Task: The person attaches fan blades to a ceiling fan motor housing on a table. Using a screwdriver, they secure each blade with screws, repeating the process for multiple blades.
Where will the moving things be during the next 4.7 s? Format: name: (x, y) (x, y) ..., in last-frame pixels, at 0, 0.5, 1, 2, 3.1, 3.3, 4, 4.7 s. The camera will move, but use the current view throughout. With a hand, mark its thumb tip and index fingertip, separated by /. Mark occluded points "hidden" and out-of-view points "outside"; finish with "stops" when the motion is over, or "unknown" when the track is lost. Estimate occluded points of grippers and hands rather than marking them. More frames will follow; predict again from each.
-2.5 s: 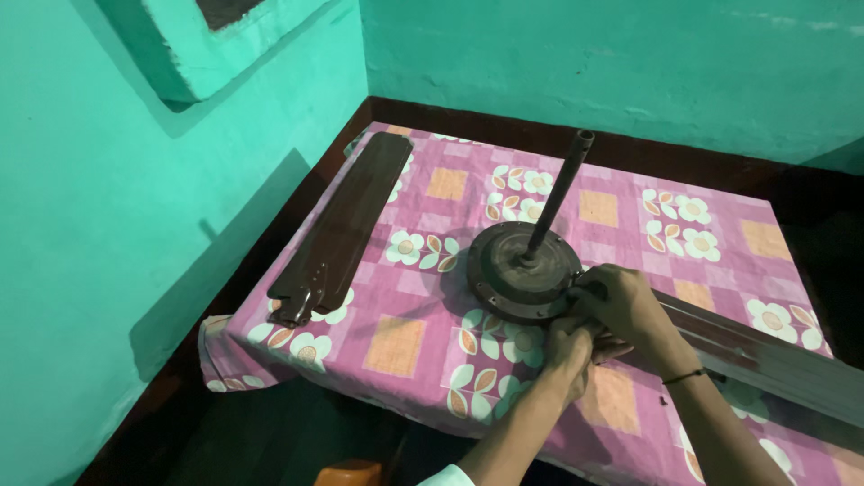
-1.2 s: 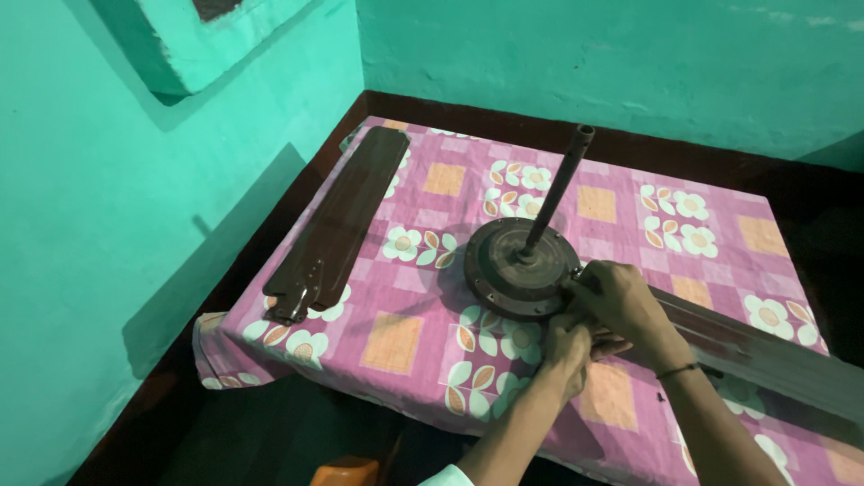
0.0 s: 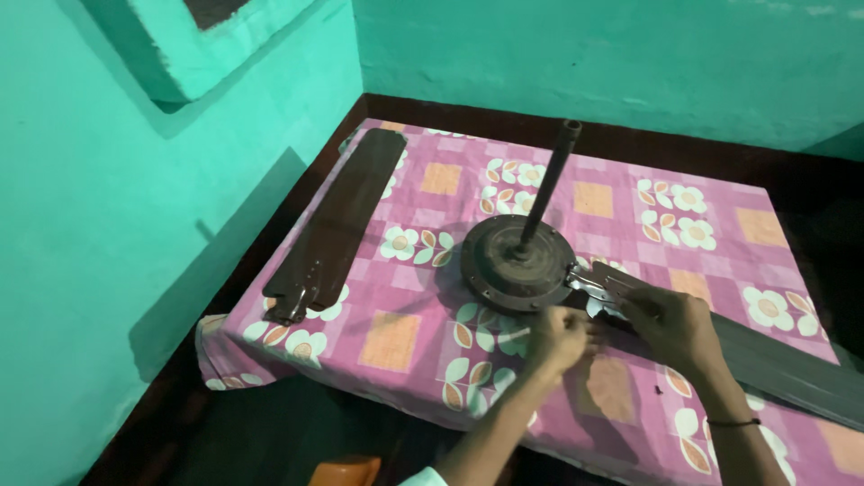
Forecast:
yellow-handled screwdriver: hidden (558, 328) (537, 340) (596, 304) (618, 212) (615, 215) (613, 216) (607, 216)
left hand: (587, 315)/(595, 316) (551, 350)/(540, 345) (521, 373)/(514, 370) (580, 341)/(571, 330) (612, 224)/(618, 210) (610, 226)/(615, 213) stops
right hand: (624, 307)/(629, 296) (586, 339)/(574, 329) (568, 328)/(568, 322) (627, 267)/(630, 242) (638, 192)/(646, 170) (634, 195)/(642, 173) (636, 193)/(643, 172) (627, 194)/(633, 174)

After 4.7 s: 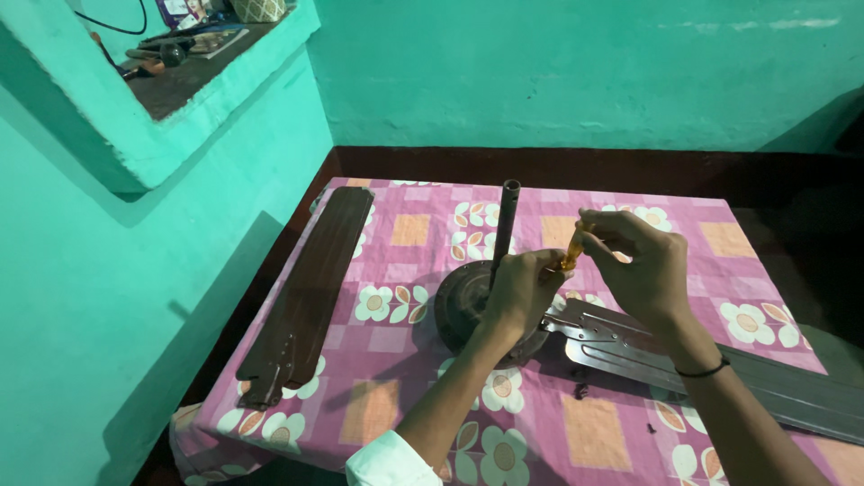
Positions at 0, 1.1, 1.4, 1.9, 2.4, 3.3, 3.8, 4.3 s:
left hand: (571, 268)/(572, 252) (565, 269)/(568, 266) (566, 272)/(571, 271) (564, 268)/(567, 253) (582, 259)/(576, 253) (579, 265)/(579, 258) (580, 262)/(570, 270) (569, 260)/(571, 262)

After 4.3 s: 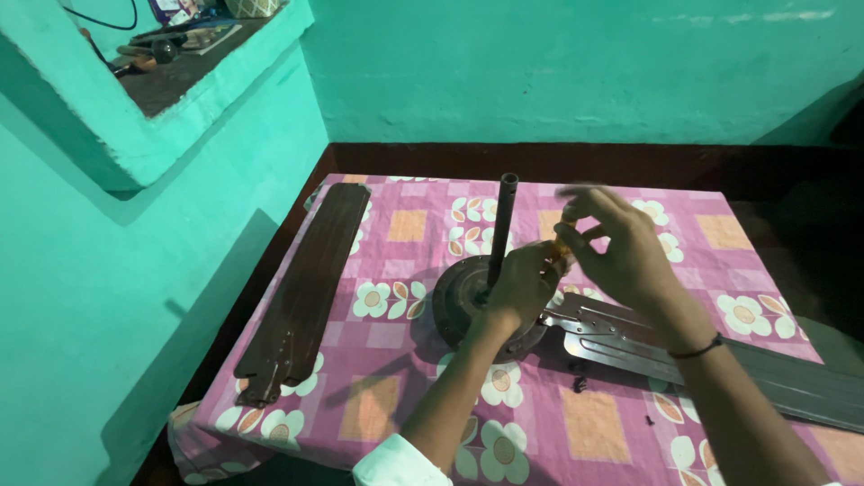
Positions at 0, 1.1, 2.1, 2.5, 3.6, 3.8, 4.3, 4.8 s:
left hand: (565, 256)/(568, 257) (567, 259)/(565, 259) (564, 256)/(565, 248) (567, 257)/(563, 251) (571, 267)/(573, 248) (581, 267)/(571, 247) stops
right hand: (566, 232)/(565, 209) (559, 239)/(560, 225) (567, 232)/(565, 215) (561, 234)/(566, 225) (574, 235)/(599, 231) (573, 234)/(592, 229) (566, 234)/(586, 229) (564, 232)/(595, 227)

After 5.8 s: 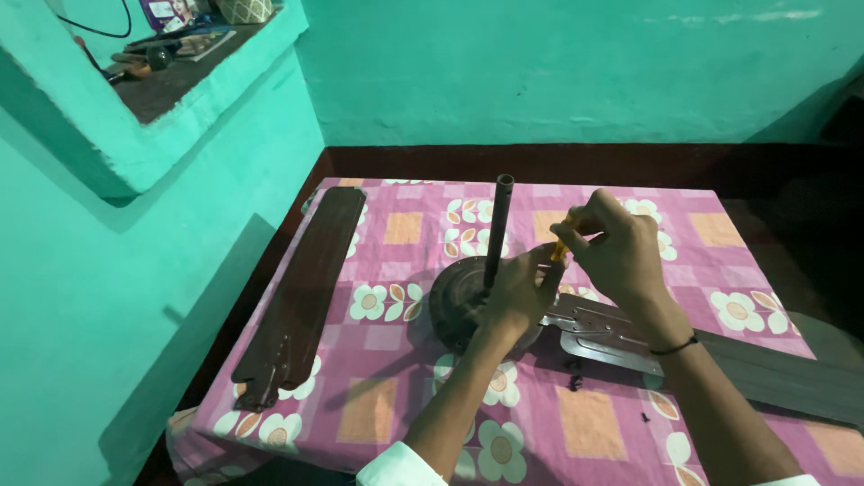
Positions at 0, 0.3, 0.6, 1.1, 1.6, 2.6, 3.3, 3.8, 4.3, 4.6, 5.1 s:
yellow-handled screwdriver: (559, 252) (563, 252) (565, 256) (552, 252) (553, 248) (544, 259) (552, 264) (549, 269) (553, 263) (560, 260) (570, 244)
left hand: (563, 263)/(565, 255) (565, 262)/(572, 249) (572, 266)/(569, 246) (549, 267)/(559, 246) (548, 271)/(558, 247) (541, 277)/(542, 249) (551, 289)/(550, 285) (547, 288)/(548, 287) (547, 287)/(550, 283) (553, 284)/(553, 278) (580, 254)/(573, 258)
right hand: (557, 227)/(579, 221) (570, 232)/(587, 222) (568, 222)/(594, 223) (553, 231)/(573, 217) (562, 238)/(548, 199) (548, 248)/(538, 213) (557, 246)/(553, 215) (548, 245)/(548, 218) (568, 249)/(554, 232) (583, 252)/(568, 226) (597, 241)/(578, 219)

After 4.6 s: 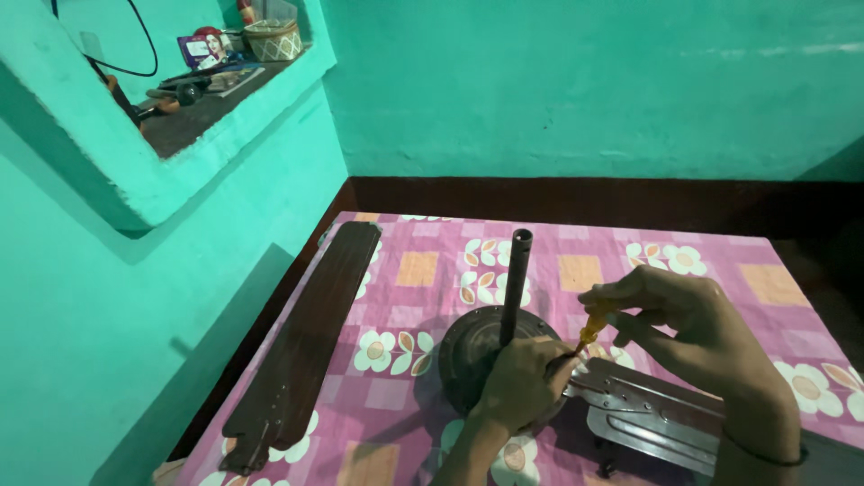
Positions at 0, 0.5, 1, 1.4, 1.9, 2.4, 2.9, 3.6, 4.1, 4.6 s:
yellow-handled screwdriver: (589, 332) (601, 314) (595, 309) (597, 312) (600, 316) (595, 313) (597, 314) (592, 310) (593, 306) (586, 313)
left hand: (580, 359)/(580, 349) (612, 326)/(603, 329) (610, 321)/(602, 320) (604, 320)/(600, 327) (601, 327)/(600, 326) (598, 329)/(599, 331) (596, 333)/(602, 327) (596, 330)/(600, 328) (593, 324)/(602, 312) (602, 330)/(589, 305)
right hand: (616, 328)/(598, 296) (633, 314)/(610, 288) (620, 306)/(605, 293) (611, 304)/(602, 286) (617, 309)/(619, 293) (598, 302)/(609, 286) (621, 305)/(612, 283) (608, 296)/(615, 294) (603, 303)/(600, 286) (605, 302)/(599, 286)

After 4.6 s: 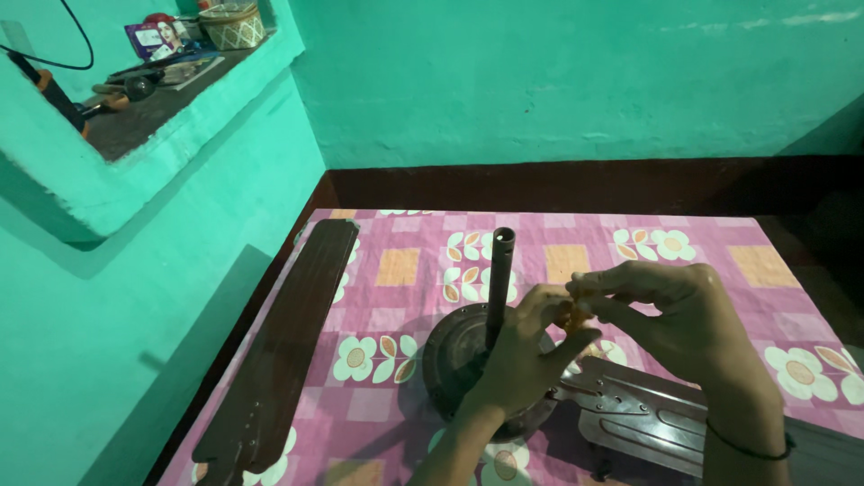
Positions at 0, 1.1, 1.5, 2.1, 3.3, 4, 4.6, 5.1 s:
yellow-handled screwdriver: (575, 317) (577, 317) (578, 317) (595, 332) (587, 332) (580, 327) stops
left hand: (593, 337)/(578, 308) (600, 337)/(594, 311) (595, 337)/(591, 313) (612, 362)/(600, 331) (607, 362)/(592, 335) (602, 343)/(589, 329) stops
right hand: (594, 305)/(588, 287) (609, 309)/(600, 285) (595, 302)/(602, 302) (625, 319)/(625, 309) (613, 317)/(618, 307) (588, 312)/(598, 301) (602, 316)/(603, 302) (597, 316)/(601, 298)

